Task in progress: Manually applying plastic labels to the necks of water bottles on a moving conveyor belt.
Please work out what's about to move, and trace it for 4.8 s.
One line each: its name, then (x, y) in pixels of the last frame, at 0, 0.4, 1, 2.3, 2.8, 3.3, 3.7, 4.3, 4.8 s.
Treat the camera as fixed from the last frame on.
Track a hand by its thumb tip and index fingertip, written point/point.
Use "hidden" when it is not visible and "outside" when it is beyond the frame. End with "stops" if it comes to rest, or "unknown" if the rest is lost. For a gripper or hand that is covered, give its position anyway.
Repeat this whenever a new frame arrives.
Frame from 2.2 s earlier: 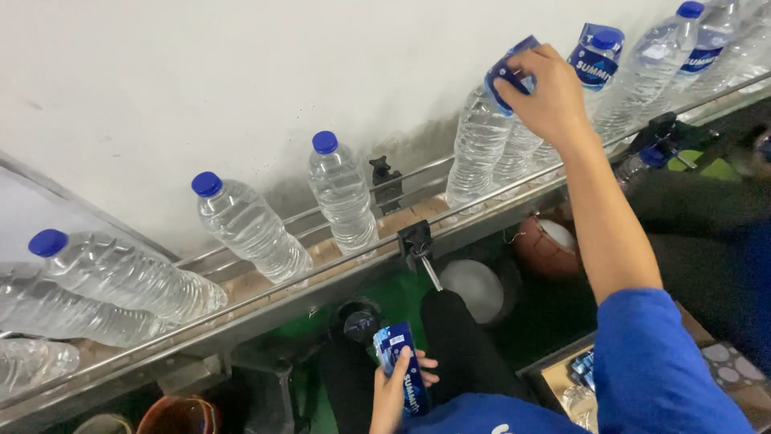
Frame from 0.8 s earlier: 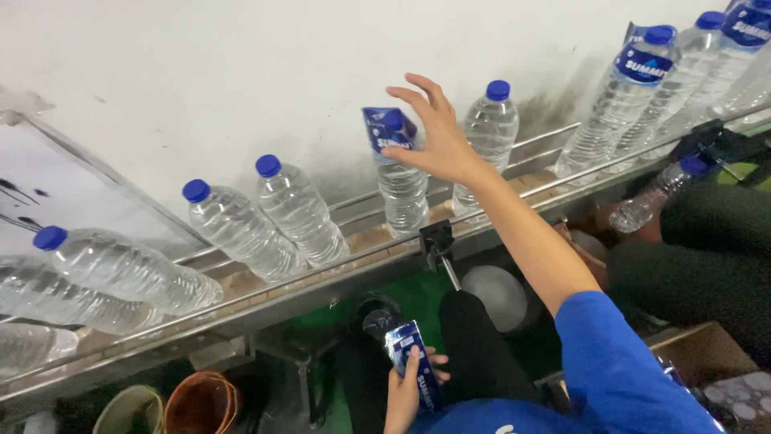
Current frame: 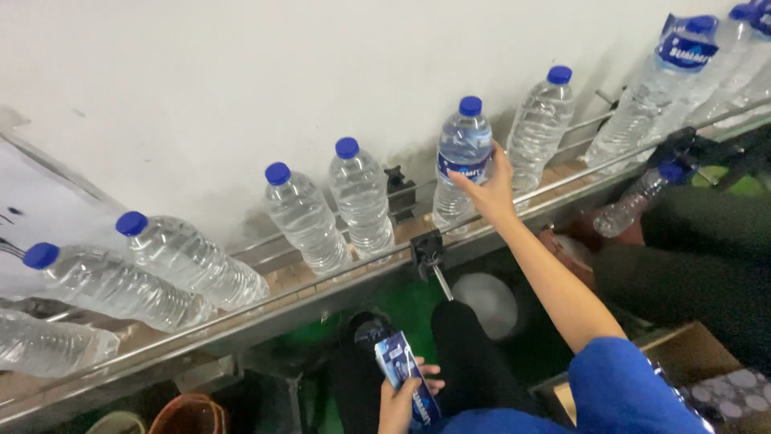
blue Summit sleeve label: (465, 157) (747, 89) (747, 89) (747, 89) (747, 89) (747, 89) (747, 89) (747, 89) hidden
blue Summit sleeve label: hidden hidden (405, 253) (530, 151) (596, 126) stops
blue Summit sleeve label: hidden hidden hidden hidden hidden (480, 269) (471, 121) (529, 137) (669, 83)
left hand: (419, 374)/(423, 358) (428, 364)/(421, 360) (410, 352)/(435, 362) (421, 369)/(427, 366) (426, 364)/(421, 358) (418, 353)/(422, 365) (414, 350)/(420, 358) (408, 355)/(416, 355) (420, 356)/(420, 355)
right hand: (451, 173)/(486, 140) (484, 201)/(525, 157) (431, 275)/(429, 268) (491, 161)/(538, 103) (420, 356)/(426, 322) (479, 275)/(475, 259) (442, 121)/(452, 83) (506, 145)/(559, 102) (496, 237)/(516, 216)

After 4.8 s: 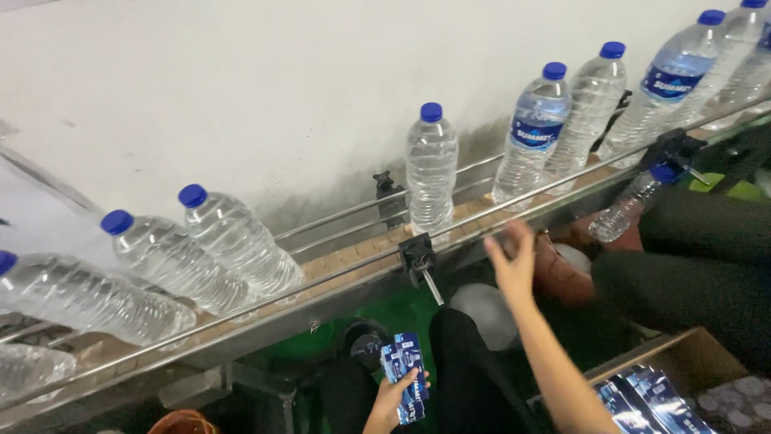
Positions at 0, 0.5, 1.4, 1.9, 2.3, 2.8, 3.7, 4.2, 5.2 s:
stack of blue labels: (406, 376) (402, 387) (404, 384) (403, 388) (422, 384) (448, 332) (446, 378) (427, 384) (431, 380)
blue Summit sleeve label: hidden (389, 357) (360, 159) (406, 161) (458, 154) (497, 138) (560, 102) (560, 102) hidden
blue Summit sleeve label: hidden hidden hidden hidden hidden hidden (474, 118) (495, 113) (569, 118)
left hand: (417, 366)/(417, 365) (401, 360)/(416, 365) (410, 363)/(418, 367) (408, 378)/(415, 374) (437, 383)/(440, 382) (461, 331)/(465, 332) (454, 359)/(465, 385) (441, 373)/(449, 387) (452, 382)/(448, 381)
right hand: (488, 242)/(507, 222) (389, 365)/(390, 361) (361, 183)/(396, 91) (397, 175)/(418, 123) (444, 174)/(478, 129) (476, 157)/(502, 127) (469, 127)/(473, 122) (482, 121)/(491, 84) (523, 201)/(571, 155)

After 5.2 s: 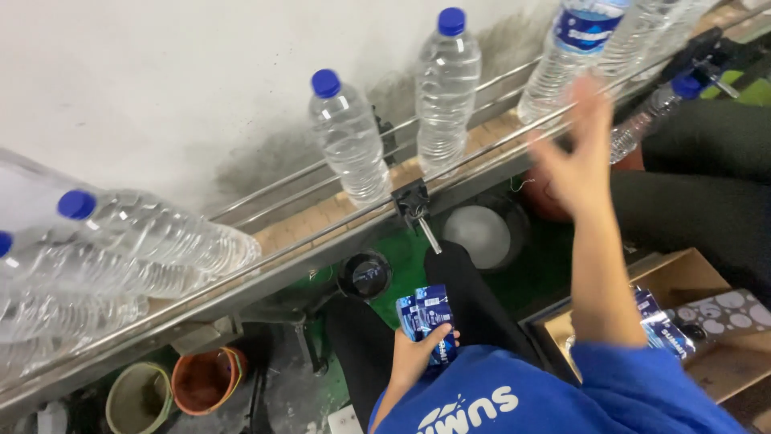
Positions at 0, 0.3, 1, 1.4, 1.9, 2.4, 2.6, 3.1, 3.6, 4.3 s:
stack of blue labels: (428, 323) (400, 317) (427, 327) (423, 322) (421, 324) (409, 315) (407, 317) (424, 323) (418, 327) (421, 320)
blue Summit sleeve label: hidden hidden (435, 36) (481, 41) (529, 52) (576, 31) (576, 31) (576, 31) (576, 31) hidden
blue Summit sleeve label: hidden hidden hidden hidden hidden hidden (404, 289) (392, 40) (457, 63) (540, 7)
left hand: (449, 324)/(445, 321) (399, 304)/(409, 300) (441, 325)/(448, 334) (437, 326)/(445, 328) (434, 324)/(440, 318) (426, 312)/(427, 307) (394, 295)/(407, 288) (434, 313)/(448, 323) (434, 321)/(441, 325) (432, 314)/(441, 308)
right hand: (527, 137)/(590, 76) (420, 319)/(416, 290) (412, 63)/outside (455, 57)/outside (499, 70)/outside (429, 286)/(424, 265) (426, 298)/(427, 288) (376, 53)/(381, 15) (438, 71)/(493, 5) (524, 11)/outside

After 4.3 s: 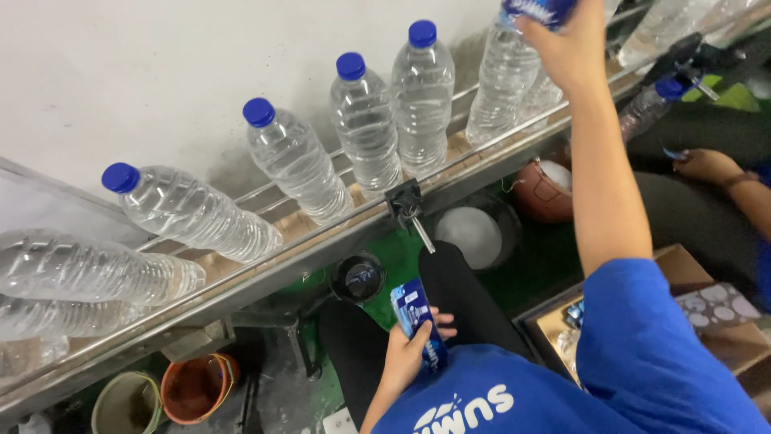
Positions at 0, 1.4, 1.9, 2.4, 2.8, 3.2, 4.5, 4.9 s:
stack of blue labels: (418, 323) (412, 314) (407, 311) (407, 281) (422, 285) (414, 312) stops
blue Summit sleeve label: (538, 10) outside hidden hidden hidden hidden hidden hidden
blue Summit sleeve label: hidden (543, 0) outside outside hidden hidden hidden hidden
blue Summit sleeve label: hidden hidden hidden hidden (451, 192) hidden outside outside
blue Summit sleeve label: hidden hidden hidden hidden hidden hidden (426, 273) outside
left hand: (429, 317)/(438, 311) (431, 315)/(423, 306) (426, 308)/(416, 296) (425, 276)/(417, 268) (426, 275)/(447, 279) (423, 300)/(438, 303) (411, 286)/(435, 297) (443, 312)/(429, 344)
right hand: (522, 13)/outside (489, 48)/outside unknown

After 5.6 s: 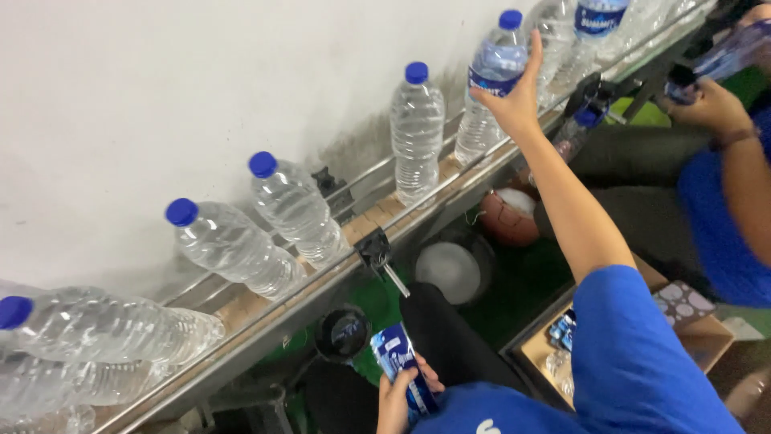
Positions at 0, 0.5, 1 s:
blue Summit sleeve label: (496, 75) (525, 46) (525, 46)
left hand: (415, 359)/(423, 356) (415, 348)/(415, 347) (392, 338)/(423, 346)
right hand: (471, 85)/(532, 28) (431, 283)/(415, 256) (409, 229)/(409, 221)

